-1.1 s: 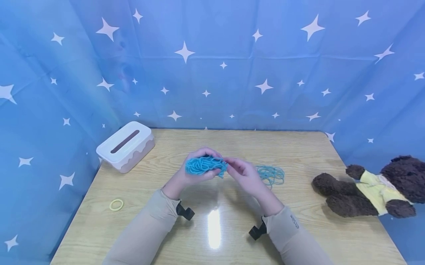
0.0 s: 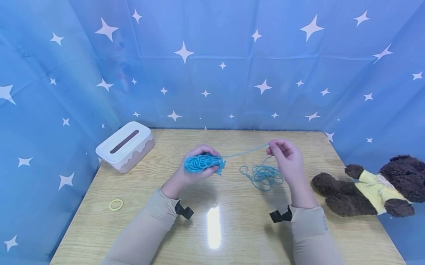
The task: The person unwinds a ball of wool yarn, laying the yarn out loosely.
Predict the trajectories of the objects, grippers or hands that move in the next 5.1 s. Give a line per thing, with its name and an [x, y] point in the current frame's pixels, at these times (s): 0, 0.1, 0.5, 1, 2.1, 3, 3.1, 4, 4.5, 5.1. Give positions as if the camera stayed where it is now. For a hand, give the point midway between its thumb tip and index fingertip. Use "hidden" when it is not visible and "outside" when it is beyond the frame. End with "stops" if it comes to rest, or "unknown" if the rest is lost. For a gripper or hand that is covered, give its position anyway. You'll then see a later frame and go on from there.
right hand: [275, 145] [280, 144] [293, 148] [291, 165] [234, 163] [287, 147] [290, 149] [280, 162] [230, 161] [252, 152]

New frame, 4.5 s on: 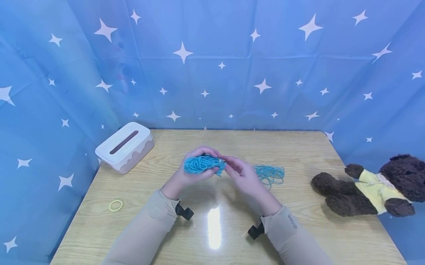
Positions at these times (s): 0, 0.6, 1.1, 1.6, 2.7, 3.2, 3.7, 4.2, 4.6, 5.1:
right hand: [229, 161] [251, 152] [276, 143] [296, 141] [241, 155] [226, 166] [247, 155] [274, 144] [292, 147] [288, 161]

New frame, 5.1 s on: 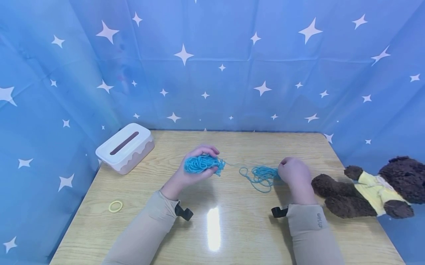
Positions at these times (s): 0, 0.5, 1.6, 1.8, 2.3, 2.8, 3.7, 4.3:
right hand: [287, 163] [233, 158] [257, 152] [263, 151] [284, 149] [296, 164] [230, 162] [256, 156]

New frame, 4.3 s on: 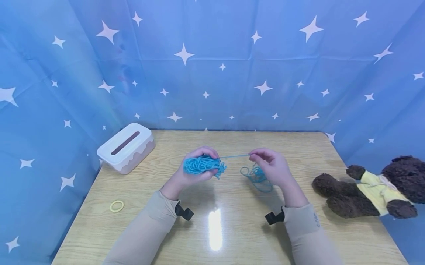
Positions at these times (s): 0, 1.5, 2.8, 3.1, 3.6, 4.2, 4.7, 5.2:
right hand: [256, 156] [284, 155] [246, 157] [267, 152] [288, 152] [291, 160] [262, 157] [226, 164]

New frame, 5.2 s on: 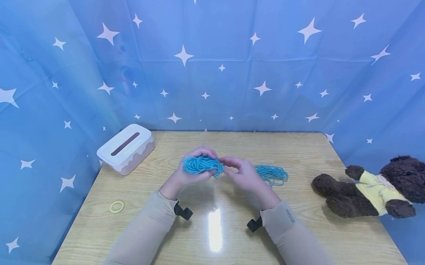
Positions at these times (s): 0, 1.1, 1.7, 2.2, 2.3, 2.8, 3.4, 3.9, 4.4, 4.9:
right hand: [226, 164] [273, 148] [289, 154] [274, 159] [264, 157] [229, 165] [241, 162] [268, 150] [293, 146] [297, 157]

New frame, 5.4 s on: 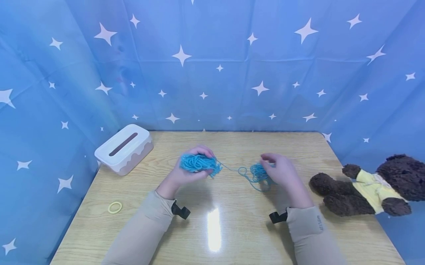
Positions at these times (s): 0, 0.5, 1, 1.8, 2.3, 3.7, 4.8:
right hand: [266, 158] [225, 161] [237, 158] [288, 144] [294, 156] [246, 161] [293, 156]

